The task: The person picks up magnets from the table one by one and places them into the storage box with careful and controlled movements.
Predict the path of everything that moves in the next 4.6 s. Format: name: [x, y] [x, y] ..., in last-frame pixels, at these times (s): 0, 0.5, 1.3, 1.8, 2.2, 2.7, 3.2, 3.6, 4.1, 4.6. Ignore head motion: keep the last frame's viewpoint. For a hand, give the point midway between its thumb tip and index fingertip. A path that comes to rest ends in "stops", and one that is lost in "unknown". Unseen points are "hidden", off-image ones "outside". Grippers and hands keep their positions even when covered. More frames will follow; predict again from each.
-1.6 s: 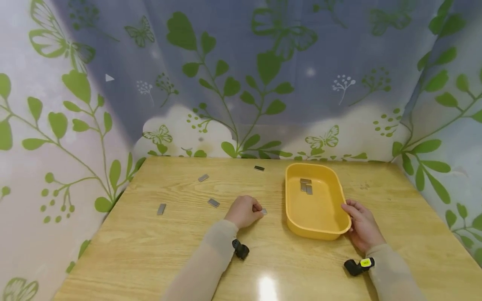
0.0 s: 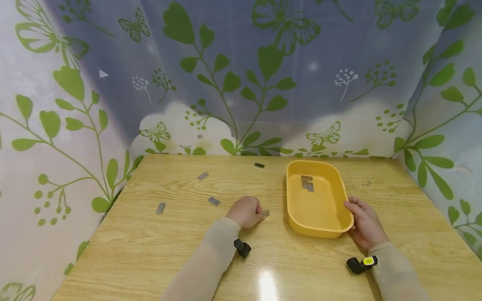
small gray rectangular magnet: [265, 212] [265, 213] [266, 211] [262, 212] [262, 215] [265, 215] [266, 216] [269, 211] [277, 202] [308, 193]
left hand: [261, 213] [262, 214] [263, 209] [263, 209] [262, 214] [266, 216] [263, 217] [267, 213] [276, 203] [302, 195]

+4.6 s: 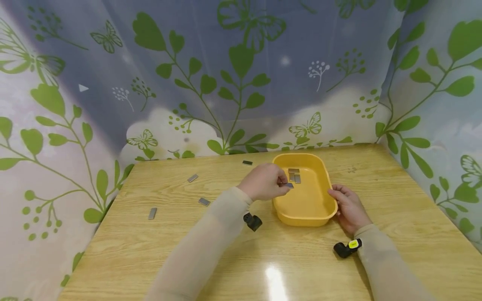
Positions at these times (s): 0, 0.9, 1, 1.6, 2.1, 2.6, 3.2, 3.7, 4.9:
small gray rectangular magnet: [288, 186] [311, 180] [312, 180] [311, 185] [302, 186] [302, 186] [304, 186] [304, 185] [303, 181]
left hand: [284, 188] [306, 182] [306, 182] [304, 186] [299, 188] [299, 189] [299, 188] [298, 186] [298, 183]

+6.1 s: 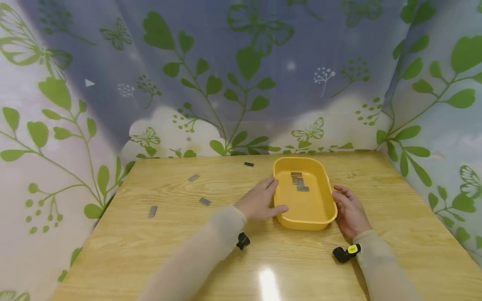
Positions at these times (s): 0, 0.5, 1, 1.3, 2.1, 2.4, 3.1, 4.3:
yellow plastic storage box: [304, 193] [304, 194] [297, 197] [288, 203] [266, 209] [260, 211] [258, 215] [258, 215]
left hand: [281, 190] [279, 197] [274, 202] [264, 209] [243, 215] [237, 218] [232, 220] [228, 209]
right hand: [328, 187] [325, 184] [318, 187] [310, 190] [289, 197] [283, 199] [281, 204] [280, 203]

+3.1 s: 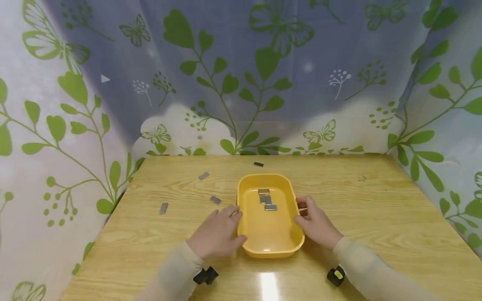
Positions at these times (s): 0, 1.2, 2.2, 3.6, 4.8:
left hand: [245, 219] [240, 208] [240, 208] [234, 205] [216, 199]

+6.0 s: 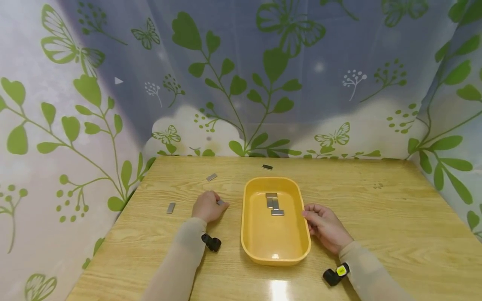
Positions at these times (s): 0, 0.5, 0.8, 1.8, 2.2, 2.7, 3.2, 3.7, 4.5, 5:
small gray rectangular magnet: [221, 202] [221, 203] [220, 202] [222, 201] [224, 202] [225, 203] [227, 204] [227, 198] [249, 190] [270, 191]
left hand: [226, 199] [226, 200] [226, 200] [229, 197] [228, 200] [230, 202] [230, 203] [230, 198] [251, 191] [270, 192]

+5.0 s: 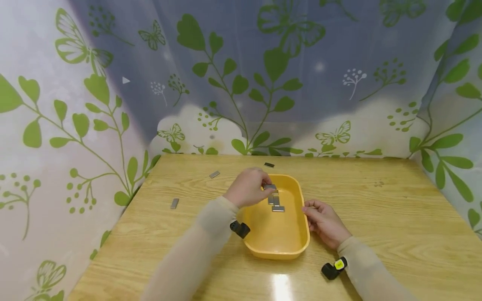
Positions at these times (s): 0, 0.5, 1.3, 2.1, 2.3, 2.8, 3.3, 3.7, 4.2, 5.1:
small gray rectangular magnet: [270, 187] [280, 208] [277, 219] [277, 216] stops
left hand: [271, 188] [276, 207] [274, 216] [271, 213] [270, 212] [270, 212] [270, 211] [270, 211] [268, 209] [274, 212]

